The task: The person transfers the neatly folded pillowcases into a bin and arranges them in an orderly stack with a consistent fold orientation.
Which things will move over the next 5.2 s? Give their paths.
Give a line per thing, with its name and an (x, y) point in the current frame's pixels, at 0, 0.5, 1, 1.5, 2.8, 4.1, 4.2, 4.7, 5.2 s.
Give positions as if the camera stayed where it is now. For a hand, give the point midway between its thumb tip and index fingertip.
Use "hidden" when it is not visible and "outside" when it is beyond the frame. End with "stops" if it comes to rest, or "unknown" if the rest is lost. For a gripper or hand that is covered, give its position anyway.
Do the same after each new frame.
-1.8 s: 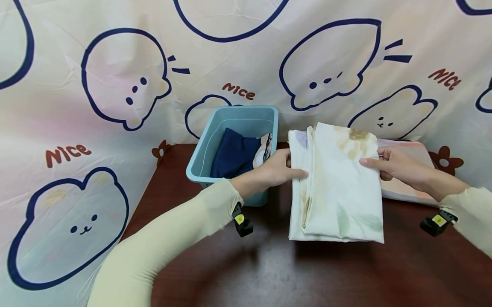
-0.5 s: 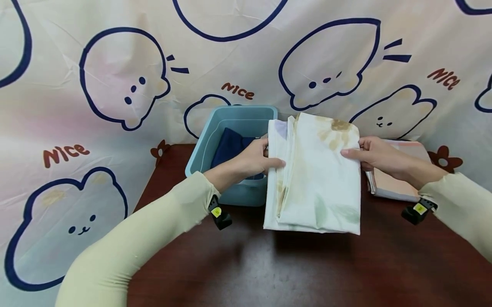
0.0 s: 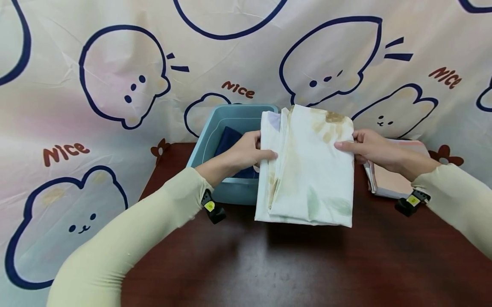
white floral folded pillowcase: (305, 165) (295, 158) (282, 150) (271, 143) (248, 127) (236, 129) (237, 130) (237, 131) (238, 138)
left hand: (272, 148) (261, 141) (249, 134) (240, 127) (219, 108) (208, 114) (209, 117) (208, 119) (210, 126)
right hand: (334, 150) (324, 142) (310, 133) (300, 126) (275, 109) (262, 120) (261, 122) (261, 120) (261, 129)

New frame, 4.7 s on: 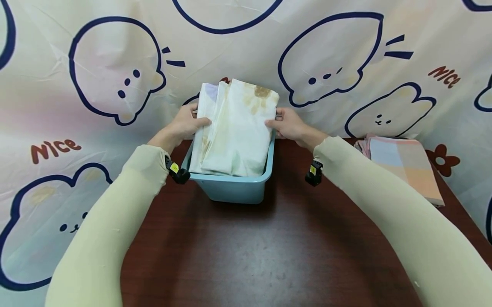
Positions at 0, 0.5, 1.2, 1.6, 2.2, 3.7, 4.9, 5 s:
white floral folded pillowcase: (234, 129) (236, 136) (235, 140) (235, 141) (236, 146) (240, 153) stops
left hand: (205, 116) (207, 123) (208, 130) (208, 130) (208, 130) (219, 127) (244, 144) (246, 146)
right hand: (259, 118) (259, 127) (257, 134) (257, 134) (255, 130) (266, 129) (296, 149) (298, 152)

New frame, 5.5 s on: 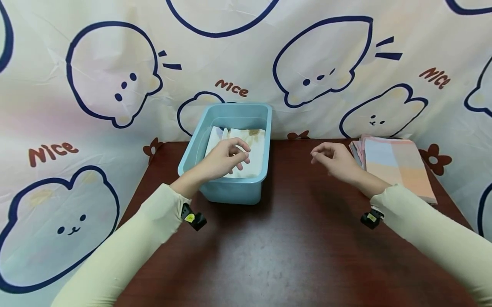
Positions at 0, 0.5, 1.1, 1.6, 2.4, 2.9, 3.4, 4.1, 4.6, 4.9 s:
left hand: (244, 153) (251, 158) (267, 161) (284, 164) (312, 171) (324, 189) (318, 194) (308, 198) (307, 203) (308, 204)
right hand: (307, 154) (317, 157) (329, 159) (339, 159) (350, 161) (358, 168) (363, 174) (364, 183) (364, 186) (363, 189)

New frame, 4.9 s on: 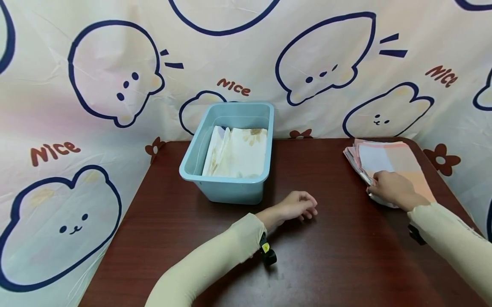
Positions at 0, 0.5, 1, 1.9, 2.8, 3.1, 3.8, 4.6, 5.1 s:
pastel plaid folded pillowcase: (390, 173) (390, 173) (390, 173) (390, 173) (390, 173) (390, 173) (377, 183) (372, 194) (365, 202)
left hand: (310, 204) (315, 204) (320, 201) (325, 199) (344, 193) (344, 190) (340, 189) (346, 195) (337, 195)
right hand: (367, 190) (358, 197) (353, 198) (346, 202) (374, 184) (388, 179) (394, 178) (387, 191) (389, 195)

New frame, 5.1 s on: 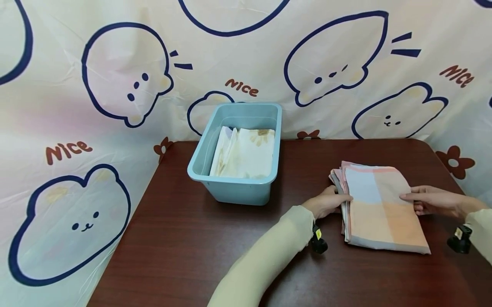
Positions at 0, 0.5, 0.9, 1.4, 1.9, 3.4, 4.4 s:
pastel plaid folded pillowcase: (380, 206) (380, 206) (381, 206) (381, 206) (380, 207) (370, 208) (365, 204)
left hand: (346, 197) (342, 194) (342, 193) (341, 192) (340, 194) (332, 195) (328, 191)
right hand: (400, 198) (398, 200) (399, 201) (401, 201) (398, 202) (388, 200) (381, 195)

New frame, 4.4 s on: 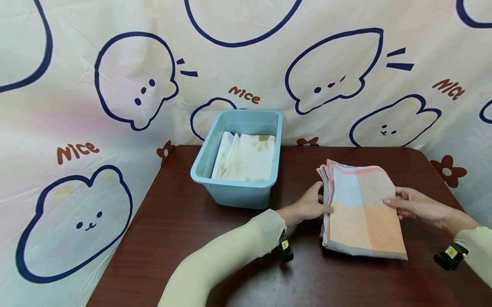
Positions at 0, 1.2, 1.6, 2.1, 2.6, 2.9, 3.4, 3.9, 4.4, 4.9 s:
pastel plaid folded pillowcase: (362, 208) (361, 205) (360, 204) (360, 200) (359, 194) (357, 189) (353, 184) (347, 178) (337, 170) (329, 167)
left hand: (326, 195) (324, 192) (323, 191) (323, 186) (322, 181) (321, 175) (320, 169) (313, 163) (304, 154) (295, 150)
right hand: (377, 200) (375, 193) (374, 191) (373, 187) (373, 181) (371, 176) (367, 169) (363, 164) (355, 158) (347, 155)

